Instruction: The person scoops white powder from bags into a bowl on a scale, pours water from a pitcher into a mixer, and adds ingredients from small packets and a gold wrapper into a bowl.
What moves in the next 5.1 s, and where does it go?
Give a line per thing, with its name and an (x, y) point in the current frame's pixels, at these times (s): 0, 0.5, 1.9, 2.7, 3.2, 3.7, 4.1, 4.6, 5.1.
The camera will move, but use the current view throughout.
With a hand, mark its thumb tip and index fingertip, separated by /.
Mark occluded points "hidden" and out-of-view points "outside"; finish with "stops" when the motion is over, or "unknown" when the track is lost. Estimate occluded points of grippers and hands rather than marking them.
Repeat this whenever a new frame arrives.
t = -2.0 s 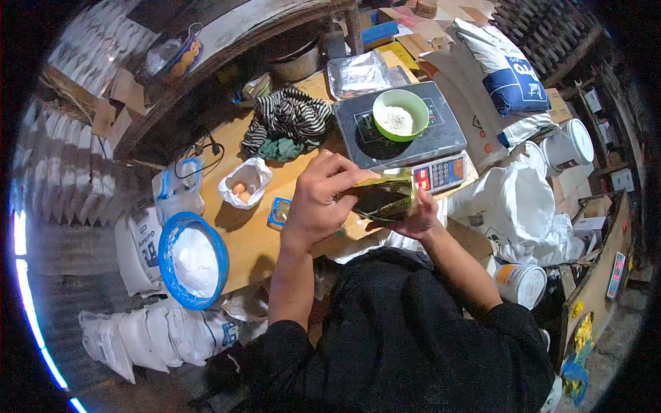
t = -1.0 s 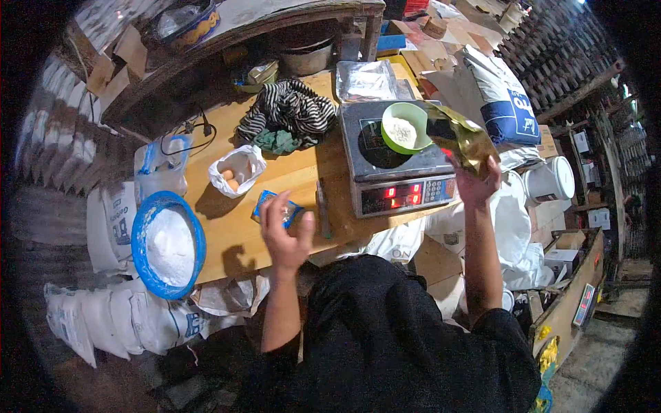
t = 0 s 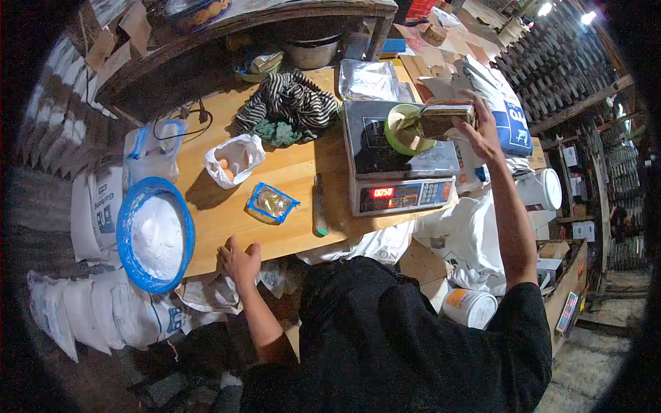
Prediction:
opened gold foil pouch: (441, 121) (438, 114) (450, 123) (445, 117) (458, 118) (471, 135) (455, 131) (433, 177) (454, 243)
small blue-edged gold wrapper: (272, 203) (272, 203) (272, 203) (272, 203) (272, 203) (272, 203) (272, 203) (272, 203) (284, 209)
left hand: (255, 246)/(230, 235) (247, 242)/(226, 234) (417, 110)/(446, 105) (424, 110)/(455, 102) (463, 139)/(458, 123) (474, 151)/(469, 135) (439, 127)/(460, 128) (410, 198)/(401, 169) (282, 210)/(264, 202)
right hand: (457, 122)/(463, 96) (452, 109)/(460, 94) (473, 137)/(501, 103) (460, 142)/(484, 102) (523, 160)/(520, 130) (519, 183)/(510, 150) (464, 155)/(495, 119) (439, 210)/(436, 183) (454, 268)/(462, 235)

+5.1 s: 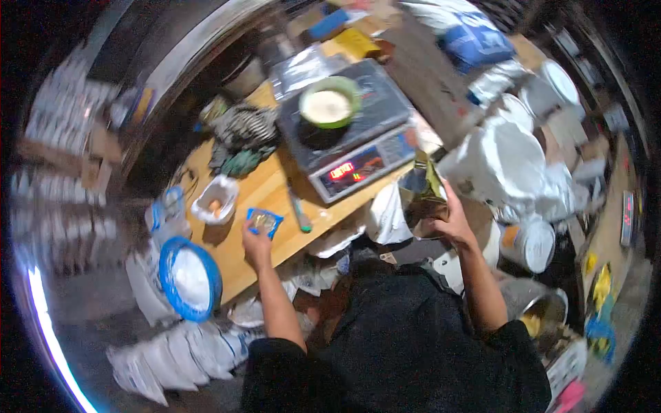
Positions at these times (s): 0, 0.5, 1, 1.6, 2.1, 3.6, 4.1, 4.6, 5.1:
opened gold foil pouch: (426, 193) (533, 257) (573, 226) (607, 169) (591, 165) (568, 166) (556, 185) hidden hidden
small blue-edged gold wrapper: (264, 222) (543, 228) (562, 209) (602, 158) (588, 162) (571, 173) (558, 188) hidden hidden
crumpled white sack: (553, 193) (553, 193) (553, 193) (553, 193) (553, 193) (540, 197) (534, 208) stops
left hand: (263, 223)/(249, 222) (546, 240)/(548, 223) (566, 215)/(563, 214) (610, 156)/(609, 156) (593, 163)/(589, 164) (560, 171)/(558, 171) (564, 156)/(564, 154) (548, 132)/(546, 129) (552, 125)/(550, 124)
right hand: (433, 223)/(435, 180) (530, 275)/(542, 243) (571, 242)/(582, 223) (599, 177)/(602, 169) (589, 168)/(594, 159) (569, 170)/(574, 172) (558, 185)/(557, 188) (607, 163)/(610, 165) (599, 170)/(599, 174)

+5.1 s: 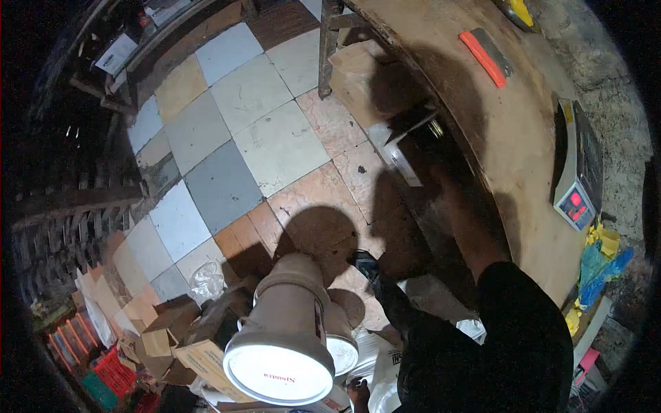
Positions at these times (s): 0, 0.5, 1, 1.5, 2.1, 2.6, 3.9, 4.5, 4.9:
sealed gold foil brick pack: hidden hidden hidden (408, 406) outside outside outside outside outside
left hand: (365, 379)/(361, 377) (356, 368)/(352, 367) (360, 375)/(356, 374) outside outside outside outside outside outside
right hand: (435, 153)/(438, 149) (432, 136)/(436, 134) (434, 152)/(437, 148) (438, 394)/(438, 388) outside outside outside outside outside

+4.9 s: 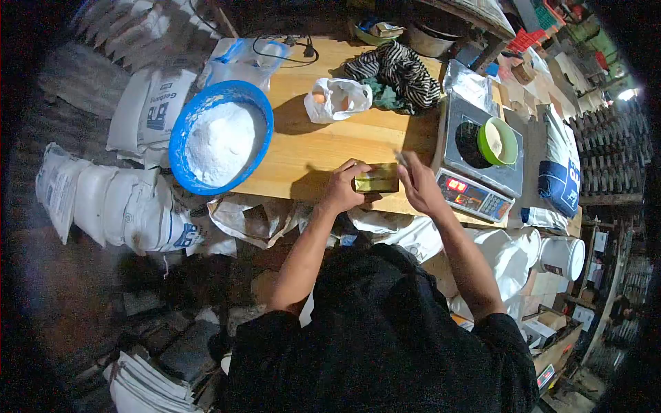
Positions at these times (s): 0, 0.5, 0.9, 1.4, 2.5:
green-handled knife: (401, 160) (379, 183) (375, 183) (378, 187) (393, 155)
right hand: (397, 170)/(400, 161) (386, 194)/(393, 183) (389, 192)/(389, 181) (398, 194)/(398, 184) (401, 172)/(401, 157)

